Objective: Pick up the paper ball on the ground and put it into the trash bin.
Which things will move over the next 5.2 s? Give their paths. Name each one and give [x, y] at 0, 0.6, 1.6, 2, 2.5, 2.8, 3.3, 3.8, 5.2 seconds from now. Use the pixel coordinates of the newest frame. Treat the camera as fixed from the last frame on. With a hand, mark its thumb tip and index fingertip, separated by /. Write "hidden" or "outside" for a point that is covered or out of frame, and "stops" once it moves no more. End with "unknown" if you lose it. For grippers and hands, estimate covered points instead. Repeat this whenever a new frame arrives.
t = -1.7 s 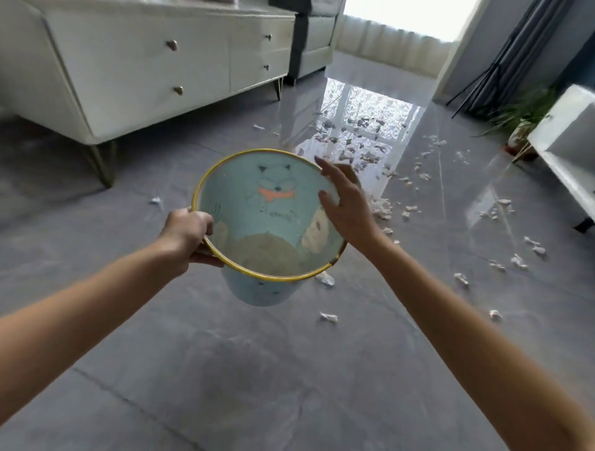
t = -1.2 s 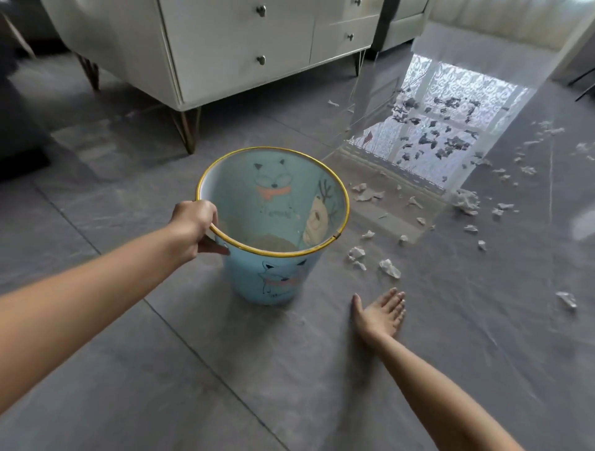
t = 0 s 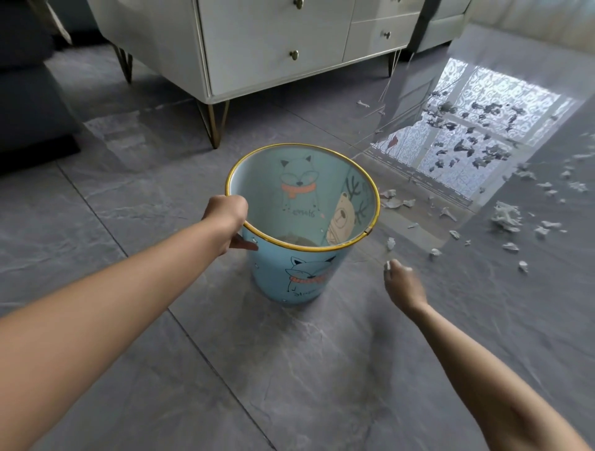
blue cartoon trash bin with gold rim: [300, 224] [263, 220] [209, 145] [182, 132] [206, 137] [293, 143] [285, 144] [303, 143] [313, 142]
small white paper ball: [257, 165] [257, 165] [257, 165] [257, 165] [282, 182] hidden hidden hidden hidden
twisted white paper scraps: [435, 252] [435, 252] [435, 252] [435, 252] [435, 252] [435, 252] [435, 252] [350, 234] [392, 164]
left hand: [233, 215]/[235, 208] [197, 209]/[198, 204] [139, 124]/[141, 124] [125, 125]/[119, 126] [146, 130]/[138, 129] [236, 133]/[234, 131] [231, 116]/[225, 117] [253, 117]/[248, 120] [266, 111]/[262, 115]
right hand: [390, 261]/[392, 272] [264, 193]/[283, 184] [295, 90]/[287, 83] [265, 176]/[262, 160] [280, 173]/[283, 162] [355, 180]/[362, 176] [317, 204]/[317, 194] [347, 217]/[344, 217] [391, 137]/[381, 155]

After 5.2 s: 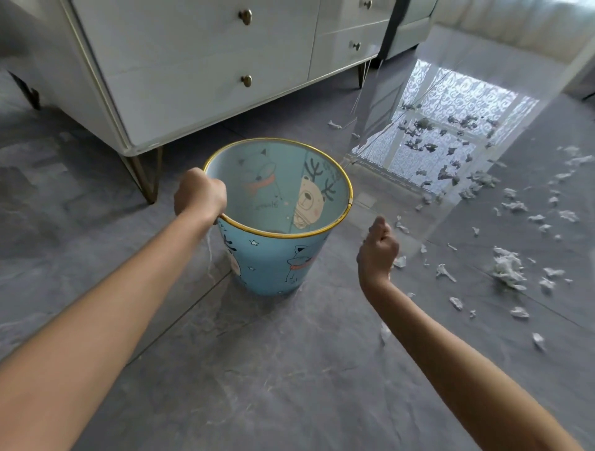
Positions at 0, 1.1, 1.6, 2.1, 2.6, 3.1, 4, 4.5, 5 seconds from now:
blue cartoon trash bin with gold rim: [276, 217] [341, 235] [344, 237] [312, 211] [313, 211] [314, 213] [346, 222] [407, 234] [406, 232]
small bunch of white paper scraps: [385, 332] [385, 332] [391, 315] [371, 254] [377, 259] [378, 139] hidden hidden hidden
small crumpled white paper pieces: [520, 312] [520, 312] [520, 312] [520, 312] [520, 312] [520, 312] [520, 312] [520, 312] [489, 287]
left hand: [204, 184]/[200, 185] [278, 196]/[279, 198] [287, 199]/[288, 200] [253, 178]/[254, 181] [251, 176]/[250, 177] [251, 174]/[249, 176] [283, 184]/[286, 185] [354, 189]/[356, 193] [360, 197]/[361, 196]
right hand: [381, 212]/[369, 238] [468, 334]/[488, 335] [369, 314]/[419, 296] [361, 259]/[379, 235] [380, 256]/[381, 258] [374, 139]/[362, 155] [397, 282]/[403, 286] [488, 321]/[555, 325] [461, 291]/[498, 283]

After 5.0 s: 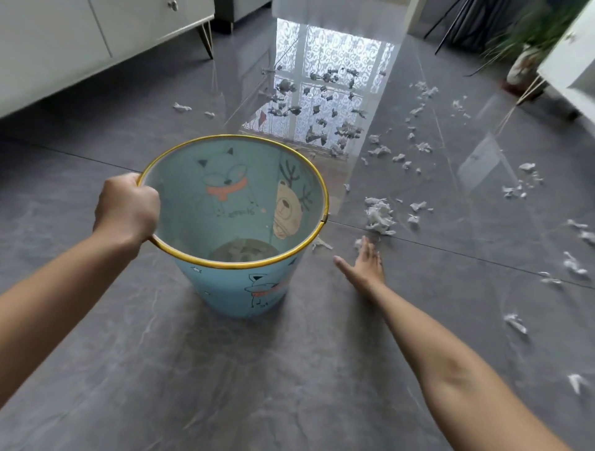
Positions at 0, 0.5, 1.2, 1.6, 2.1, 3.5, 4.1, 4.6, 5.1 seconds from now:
blue cartoon trash bin with gold rim: [236, 225] [238, 225] [240, 229] [239, 229] [235, 230] [226, 236] [299, 227] [478, 256] [461, 258]
small crumpled white paper pieces: [359, 245] [308, 258] [328, 146] hidden hidden hidden hidden hidden hidden
left hand: [152, 201]/[158, 199] [153, 201]/[158, 201] [152, 197]/[162, 197] [143, 195]/[154, 196] [139, 194]/[147, 194] [143, 192]/[150, 179] [213, 175]/[228, 166] [415, 212]/[436, 195] [413, 209]/[435, 189]
right hand: [333, 259]/[367, 237] [303, 246]/[309, 251] [320, 141]/[331, 168] [334, 159]/[322, 177] [340, 298]/[344, 296] [315, 222]/[322, 183] [441, 194]/[418, 181] [536, 350]/outside [515, 313]/[517, 318]

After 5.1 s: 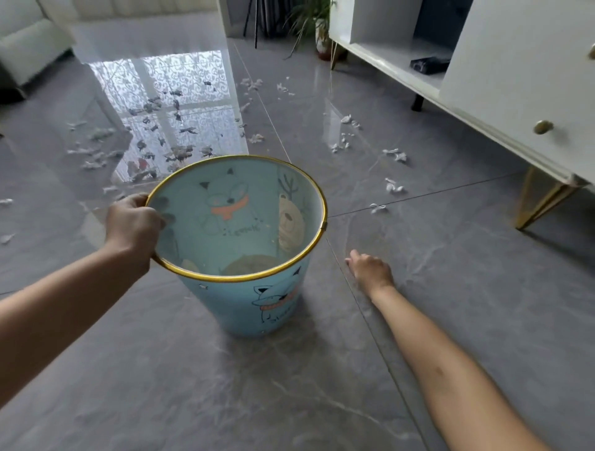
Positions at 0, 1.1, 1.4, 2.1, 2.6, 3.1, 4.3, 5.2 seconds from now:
blue cartoon trash bin with gold rim: [240, 244] outside outside outside outside outside outside outside
thin white paper scraps: hidden hidden [98, 268] [98, 268] [98, 268] [98, 268] [71, 277] outside
left hand: [161, 225]/[174, 196] outside outside outside outside outside outside outside
right hand: [349, 254]/[357, 256] outside outside [107, 226]/[122, 192] [93, 199]/[108, 182] [80, 241]/[74, 245] [52, 283]/[65, 270] outside

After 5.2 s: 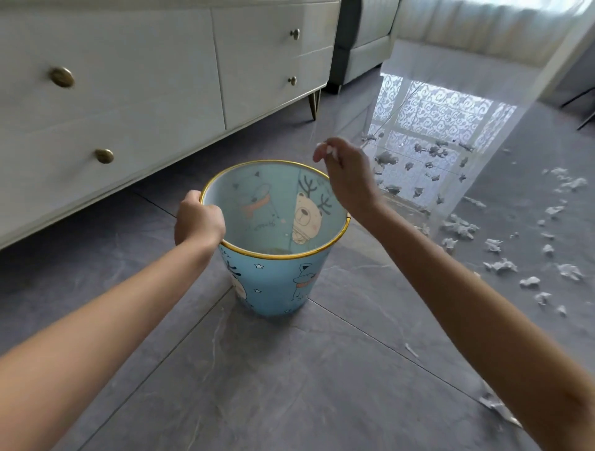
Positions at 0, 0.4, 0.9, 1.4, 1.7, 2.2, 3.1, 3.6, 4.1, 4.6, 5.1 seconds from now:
blue cartoon trash bin with gold rim: [274, 237] [274, 238] [345, 257] [387, 258] [407, 262] [414, 264] [419, 266] [447, 270] [443, 270] [443, 269] [447, 272]
large clump of white paper: [497, 404] [497, 404] [497, 404] [497, 404] [513, 408] [516, 397] hidden hidden hidden hidden hidden
small bunch of white paper scraps: [562, 391] [562, 391] [562, 391] [562, 391] [562, 391] [562, 391] [562, 391] [562, 391] [479, 351] [507, 376] [494, 364]
left hand: [200, 210]/[207, 202] [198, 214]/[205, 204] [280, 215]/[288, 208] [329, 217]/[338, 209] [349, 218]/[360, 208] [358, 222]/[369, 209] [362, 216]/[371, 212] [389, 224]/[399, 216] [384, 228]/[396, 215] [380, 229]/[394, 221] [390, 227]/[401, 217]
right hand: [322, 146]/[314, 160] [297, 171]/[291, 182] [410, 335]/[420, 312] [441, 331]/[446, 307] [472, 363]/[479, 340] [505, 378]/[511, 388] [543, 223]/[507, 215] [589, 389]/outside [461, 342]/[478, 319] [503, 377]/[490, 356] [481, 362]/[495, 362]

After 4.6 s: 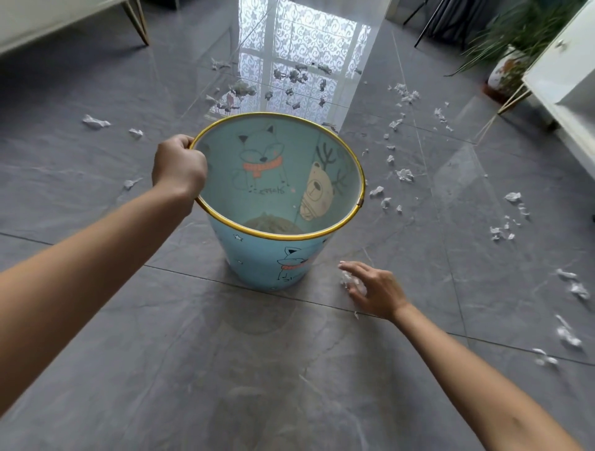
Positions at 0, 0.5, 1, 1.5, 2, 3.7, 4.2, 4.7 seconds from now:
blue cartoon trash bin with gold rim: [275, 200] [280, 202] [279, 203] [279, 204] [280, 207] [483, 201] [545, 231] [542, 232]
small bunch of white paper scraps: [351, 281] [344, 273] [368, 286] [366, 313] [346, 141] hidden hidden hidden
crumpled white paper pieces: [567, 333] [567, 333] [567, 333] [567, 333] [567, 333] [567, 333] [567, 333] [560, 279]
left hand: [196, 169]/[208, 157] [205, 165]/[218, 150] [205, 164]/[219, 150] [205, 166]/[219, 152] [205, 166]/[219, 154] [438, 172]/[427, 170] [500, 205]/[518, 202] [499, 200]/[508, 200]
right hand: [348, 282]/[340, 268] [335, 275]/[346, 270] [359, 287]/[363, 287] [356, 314]/[360, 316] [329, 132]/[332, 139] [562, 250]/[576, 240] [550, 323]/outside [559, 278]/[561, 268]

